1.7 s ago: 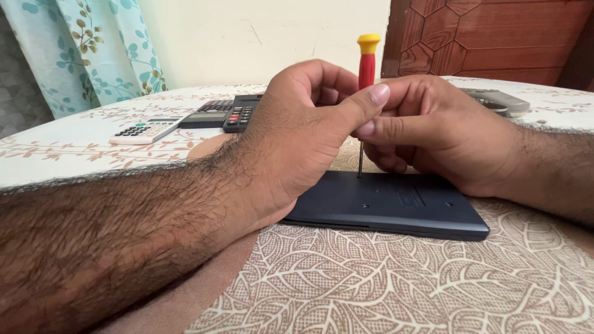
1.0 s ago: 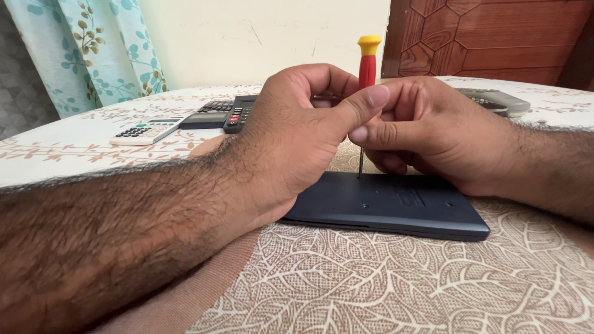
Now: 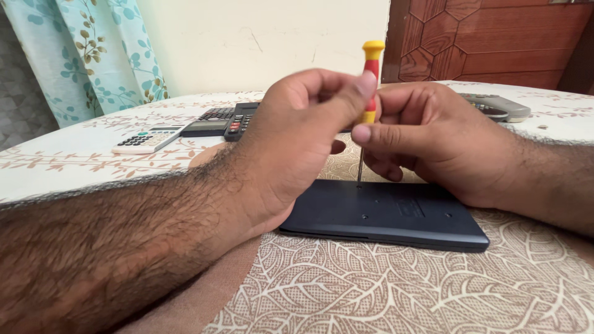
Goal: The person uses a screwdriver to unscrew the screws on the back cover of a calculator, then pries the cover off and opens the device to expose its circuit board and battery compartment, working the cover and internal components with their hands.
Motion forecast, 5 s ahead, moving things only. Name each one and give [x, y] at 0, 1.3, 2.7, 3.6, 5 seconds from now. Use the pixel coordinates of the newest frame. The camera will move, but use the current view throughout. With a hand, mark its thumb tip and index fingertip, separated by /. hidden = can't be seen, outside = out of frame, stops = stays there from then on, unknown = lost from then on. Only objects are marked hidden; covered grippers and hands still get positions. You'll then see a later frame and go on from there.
red and yellow screwdriver: [368, 111] [382, 133] [358, 167] stops
dark blue scientific calculator: [379, 213] [381, 193] [326, 125] [330, 129] [336, 127]
left hand: [364, 83]/[367, 108] [380, 225]/[348, 157] [329, 100]/[316, 141] [339, 106]/[315, 148] [315, 125]/[306, 127]
right hand: [363, 131]/[351, 139] [379, 151]/[367, 142] [379, 135]/[367, 127] [381, 108]/[368, 101] [382, 107]/[369, 105]

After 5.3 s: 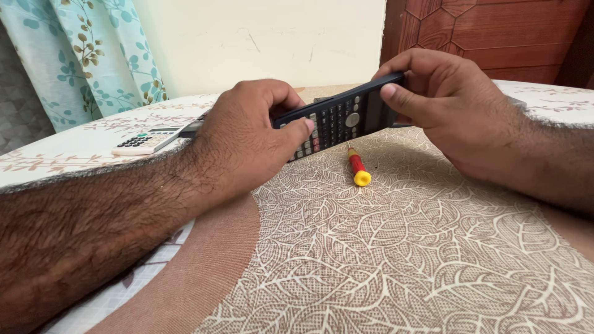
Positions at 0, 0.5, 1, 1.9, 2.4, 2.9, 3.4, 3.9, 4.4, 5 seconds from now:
dark blue scientific calculator: [336, 119] [336, 122] [328, 121] [204, 96] [191, 139] [195, 132] [196, 131] [189, 126] stops
dark blue scientific calculator: [193, 127] [193, 127] [193, 127] [193, 127] [193, 127] [193, 127] [193, 127] [193, 127] [229, 103] [229, 93]
left hand: [304, 127]/[296, 127] [296, 113]/[294, 121] [304, 107]/[297, 120] [205, 102]/[140, 108] [200, 155]/[150, 163] [204, 142]/[168, 153] [209, 135]/[172, 138] [210, 95]/[179, 102] [217, 94]/[195, 102] [214, 100]/[198, 108]
right hand: [385, 89]/[373, 91] [386, 86]/[375, 90] [386, 93]/[369, 98] [374, 103]/[364, 104] [368, 107]/[359, 108] [365, 110]/[359, 113] [365, 112]/[357, 118] [366, 111]/[362, 122] [374, 120]/[363, 122] [365, 171]/[341, 169]

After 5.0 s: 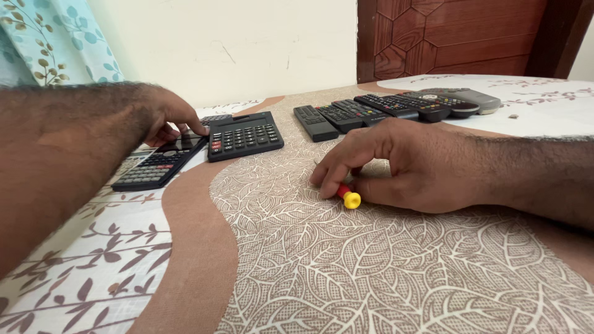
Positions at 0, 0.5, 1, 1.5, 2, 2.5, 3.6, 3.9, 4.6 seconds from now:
red and yellow screwdriver: [340, 189] [335, 190] [337, 193] [345, 168] [396, 122] [387, 168] [385, 127] [383, 128] [373, 132]
dark blue scientific calculator: [206, 125] [200, 124] [193, 90] [245, 109] [297, 171] [300, 210] [302, 224] [302, 218] [307, 216]
left hand: [194, 127]/[179, 136] [184, 110]/[177, 121] [182, 81]/[181, 89] [236, 91]/[231, 104] [257, 159]/[258, 156] [286, 241]/[278, 192] [286, 236]/[268, 192] [290, 245]/[272, 173] [292, 245]/[289, 165]
right hand: [347, 200]/[323, 199] [343, 199]/[321, 198] [346, 199]/[328, 198] [353, 180]/[341, 174] [345, 167]/[342, 135] [360, 225]/[364, 202] [374, 108]/[361, 133] [373, 116]/[359, 134] [361, 131]/[351, 139]

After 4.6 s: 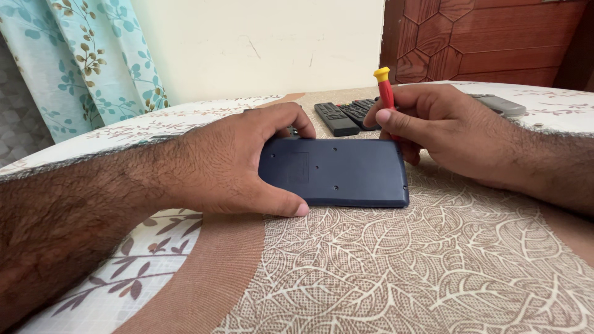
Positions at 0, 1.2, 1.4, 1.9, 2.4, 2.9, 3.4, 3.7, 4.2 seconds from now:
red and yellow screwdriver: [391, 119] [396, 110] [392, 115] [387, 119] [376, 120] [377, 115] [376, 127] [380, 124] [388, 124]
dark blue scientific calculator: [329, 173] [311, 184] [311, 185] [311, 185] [311, 185] [321, 191] stops
left hand: [309, 211]/[309, 141] [292, 213]/[270, 174] [292, 213]/[270, 174] unknown
right hand: [380, 113]/[369, 122] [395, 102]/[375, 115] [389, 110]/[370, 125] [380, 119]/[357, 131] [385, 113]/[355, 117] [387, 103]/[357, 104] [388, 118]/[355, 118] [389, 122]/[365, 122] [395, 128]/[376, 125]

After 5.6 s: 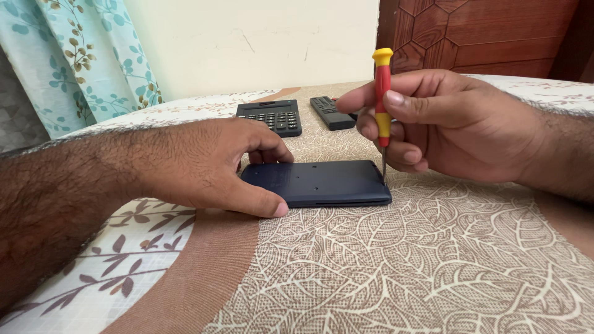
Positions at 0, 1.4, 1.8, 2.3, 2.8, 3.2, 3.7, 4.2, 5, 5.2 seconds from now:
red and yellow screwdriver: [383, 116] [363, 110] [364, 112] [365, 114] [365, 114] [363, 111] [362, 110] [363, 111] [376, 115] [365, 113]
dark blue scientific calculator: [314, 183] [362, 201] stops
left hand: [289, 212]/[276, 162] [322, 229]/[322, 154] [322, 228]/[320, 157] [322, 228]/[318, 160] [323, 230]/[321, 161] [324, 231]/[318, 158] [322, 233]/[316, 159] [322, 230]/[315, 159] [319, 227]/[306, 177] [320, 228]/[306, 178]
right hand: [387, 91]/[347, 107] [370, 101]/[331, 88] [370, 101]/[335, 93] [371, 98]/[337, 97] [370, 103]/[338, 99] [371, 105]/[346, 110] [377, 98]/[343, 109] [374, 99]/[340, 111] [374, 115]/[367, 113] [380, 115]/[349, 117]

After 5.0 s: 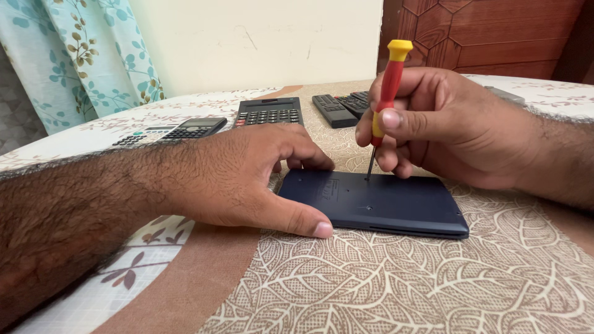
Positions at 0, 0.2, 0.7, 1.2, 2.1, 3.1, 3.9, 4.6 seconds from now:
red and yellow screwdriver: [382, 113] [372, 112] [381, 112] [385, 112] [379, 112] [366, 110] [368, 111] [376, 96]
left hand: [324, 225]/[310, 175] [325, 226]/[311, 176] [325, 228]/[312, 174] [324, 228]/[312, 177] [325, 227]/[314, 176] [326, 226]/[320, 160] [326, 228]/[323, 157] [327, 219]/[321, 152]
right hand: [381, 113]/[373, 112] [387, 114]/[355, 115] [373, 126]/[370, 122] [378, 121]/[374, 121] [375, 120]/[373, 123] [380, 108]/[348, 117] [377, 118]/[344, 115] [384, 98]/[356, 96]

